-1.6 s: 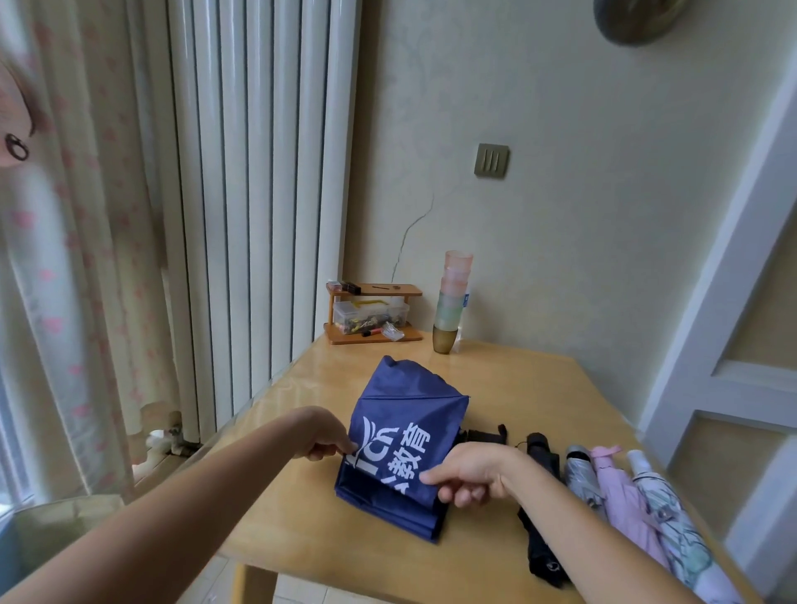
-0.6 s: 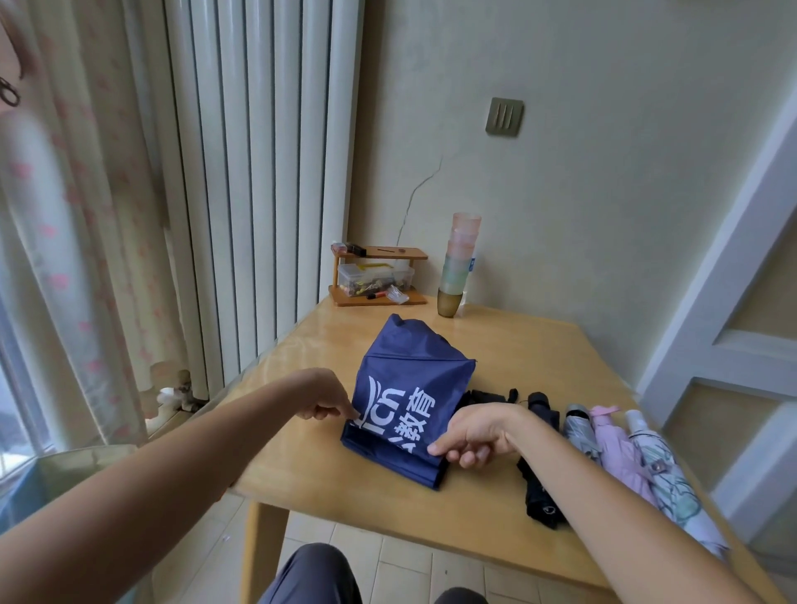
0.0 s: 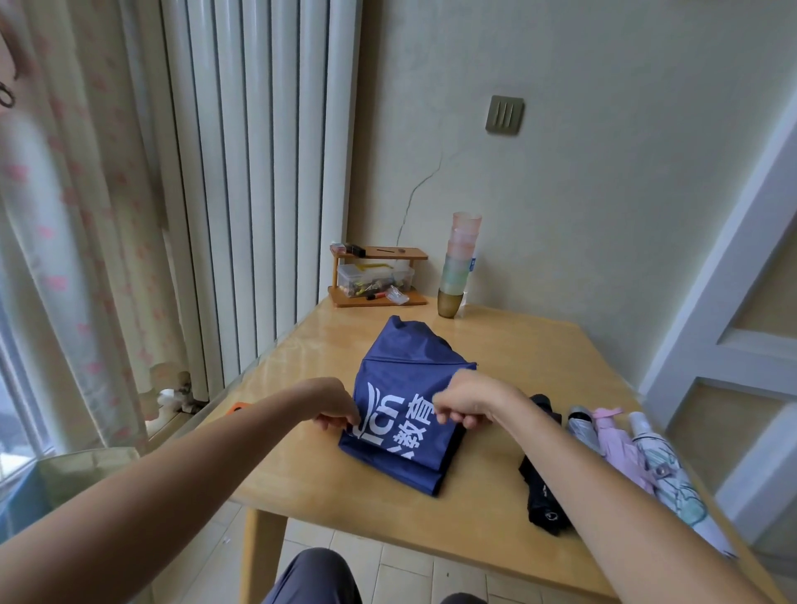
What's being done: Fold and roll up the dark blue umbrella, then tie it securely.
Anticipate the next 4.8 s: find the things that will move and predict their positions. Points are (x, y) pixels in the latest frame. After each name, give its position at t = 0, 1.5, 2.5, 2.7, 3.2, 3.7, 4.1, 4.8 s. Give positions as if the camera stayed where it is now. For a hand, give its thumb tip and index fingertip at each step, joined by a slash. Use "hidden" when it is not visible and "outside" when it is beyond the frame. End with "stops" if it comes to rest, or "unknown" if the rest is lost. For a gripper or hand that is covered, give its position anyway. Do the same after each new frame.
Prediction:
left hand: (352, 422)/(342, 423) (407, 429)/(400, 378) (378, 368)/(381, 377) (361, 342)/(365, 368) (362, 376)/(377, 380) (381, 367)/(369, 364) (361, 396)/(342, 397) (373, 380)/(370, 370)
right hand: (440, 409)/(443, 421) (442, 361)/(446, 364) (430, 352)/(421, 362) (426, 393)/(422, 400) (428, 388)/(424, 400) (448, 377)/(441, 391) (441, 407)/(438, 422) (432, 460)/(448, 456)

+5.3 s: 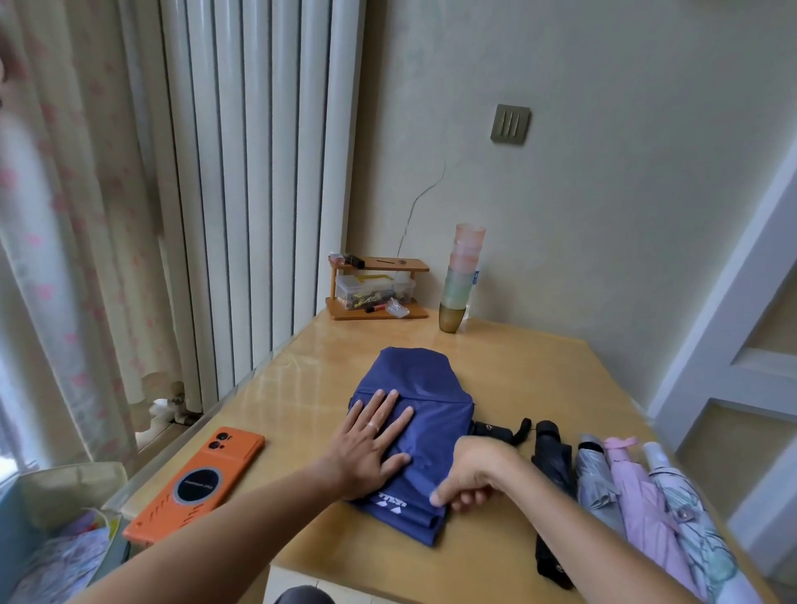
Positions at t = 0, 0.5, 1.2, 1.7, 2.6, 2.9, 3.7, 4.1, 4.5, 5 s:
dark blue umbrella: (423, 436) (422, 437) (414, 443) (405, 446) (405, 444) (405, 445) (417, 449) (419, 449) (418, 441) (403, 451)
left hand: (410, 449)/(409, 405) (414, 467)/(409, 405) (379, 415)/(372, 407) (375, 395)/(367, 412) (351, 439)/(331, 425) (357, 425)/(345, 403) (404, 452)/(400, 399) (403, 452)/(400, 400) (400, 447)/(393, 400) (362, 391)/(354, 428)
right hand: (433, 498)/(458, 497) (439, 391)/(452, 380) (437, 398)/(446, 381) (435, 432)/(435, 421) (448, 486)/(442, 484) (446, 492)/(443, 501) (448, 394)/(441, 394) (439, 366)/(448, 382) (419, 366)/(420, 364) (419, 479)/(410, 478)

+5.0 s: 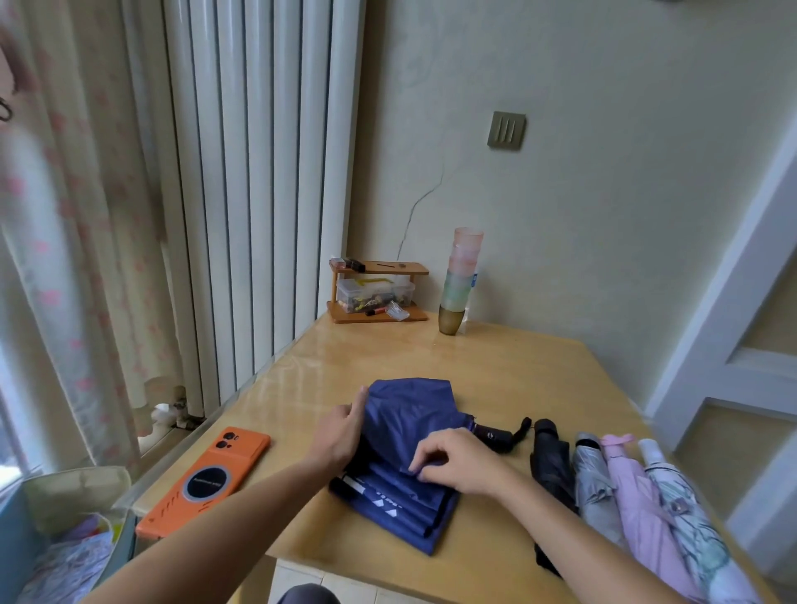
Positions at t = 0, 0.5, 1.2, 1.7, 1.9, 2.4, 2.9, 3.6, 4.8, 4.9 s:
dark blue umbrella: (405, 448) (405, 444) (421, 451) (422, 439) (421, 441) (411, 448) (408, 442) (408, 449) stops
left hand: (365, 391)/(357, 427) (371, 411)/(379, 391) (415, 448)/(403, 405) (417, 449)/(405, 405) (417, 447)/(407, 398) (369, 397)/(369, 394) (377, 369)/(376, 375) (380, 379)/(380, 381) (400, 411)/(402, 384) (399, 427)/(403, 392)
right hand: (421, 475)/(412, 475) (403, 475)/(413, 478) (422, 381)/(441, 398) (423, 351)/(425, 351) (422, 355)/(427, 356) (424, 392)/(426, 394) (433, 374)/(434, 372) (431, 389)/(435, 390) (428, 483)/(392, 496) (433, 482)/(396, 498)

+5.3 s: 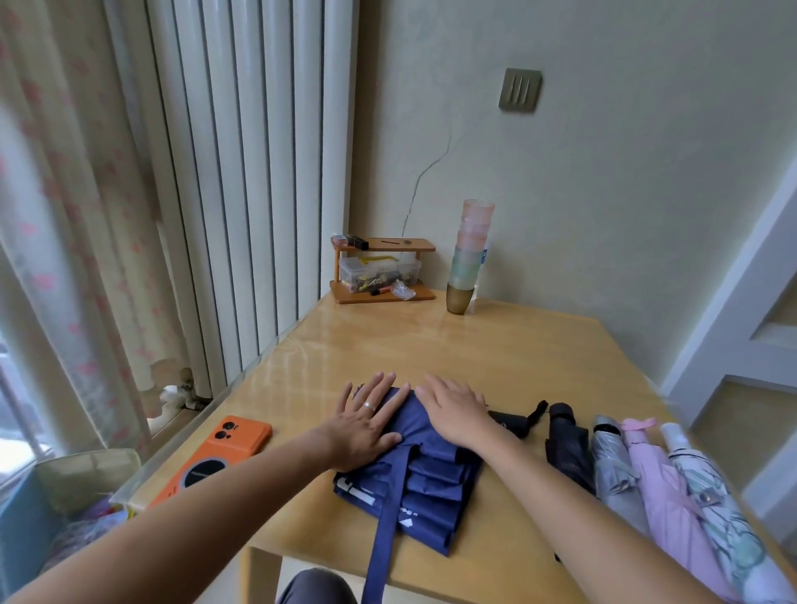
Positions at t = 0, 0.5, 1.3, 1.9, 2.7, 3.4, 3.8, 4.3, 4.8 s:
dark blue umbrella: (415, 457) (412, 452) (415, 444) (412, 422) (428, 375) (424, 387) (419, 383) (428, 359) (423, 339)
left hand: (405, 430)/(405, 382) (390, 420)/(385, 394) (382, 424)/(388, 385) (374, 421)/(389, 399) (400, 392)/(393, 370) (395, 402)/(387, 382) (397, 403)/(391, 368) (383, 367)/(384, 356) (386, 374)/(382, 364)
right hand: (419, 387)/(424, 377) (416, 420)/(425, 387) (437, 425)/(448, 415) (438, 428)/(451, 387) (451, 397)/(456, 354) (451, 409)/(461, 389) (448, 397)/(455, 377) (460, 373)/(462, 338) (420, 366)/(421, 395)

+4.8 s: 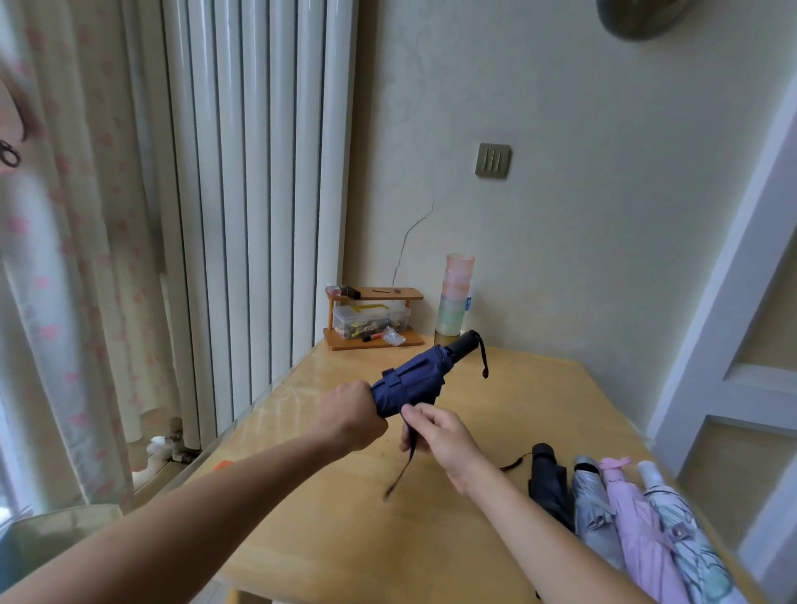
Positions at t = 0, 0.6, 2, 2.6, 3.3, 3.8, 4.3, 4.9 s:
dark blue umbrella: (408, 382) (414, 388) (414, 407) (399, 424) (398, 430) (397, 429) (411, 428) (423, 454)
left hand: (374, 416)/(370, 406) (403, 434)/(395, 429) (411, 448)/(398, 436) (398, 444)/(392, 449) (393, 424)/(398, 453) (411, 426)/(397, 454) (392, 451)/(381, 422) (408, 478)/(399, 468)
right hand: (406, 407)/(406, 435) (418, 390)/(429, 409) (405, 397)/(408, 423) (413, 426)/(412, 432) (403, 425)/(405, 442) (395, 427)/(414, 454) (432, 402)/(430, 414) (449, 429)/(449, 432)

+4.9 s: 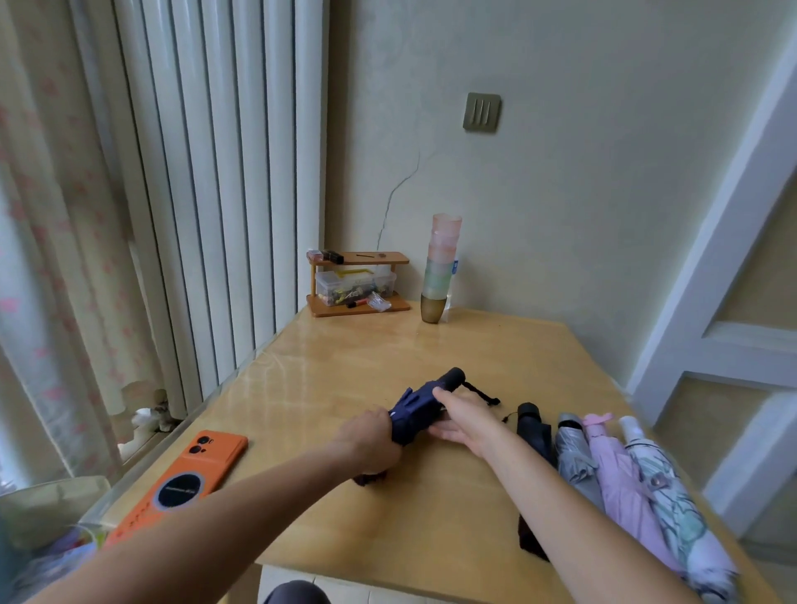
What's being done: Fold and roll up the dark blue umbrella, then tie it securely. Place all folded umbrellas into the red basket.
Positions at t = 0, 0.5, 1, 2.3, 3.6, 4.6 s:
dark blue umbrella: (408, 417) (496, 446) (505, 474) (582, 500) outside outside
bunch of folded umbrellas (black, gray, pink, white patterned): (604, 486) (604, 486) (614, 513) (672, 519) outside outside
left hand: (394, 440)/(385, 431) (532, 439)/(475, 425) (599, 491)/(530, 468) (659, 472)/(652, 491) outside outside
right hand: (434, 392)/(434, 395) (590, 428)/(572, 435) (599, 480)/(674, 495) (661, 456)/(638, 476) outside outside

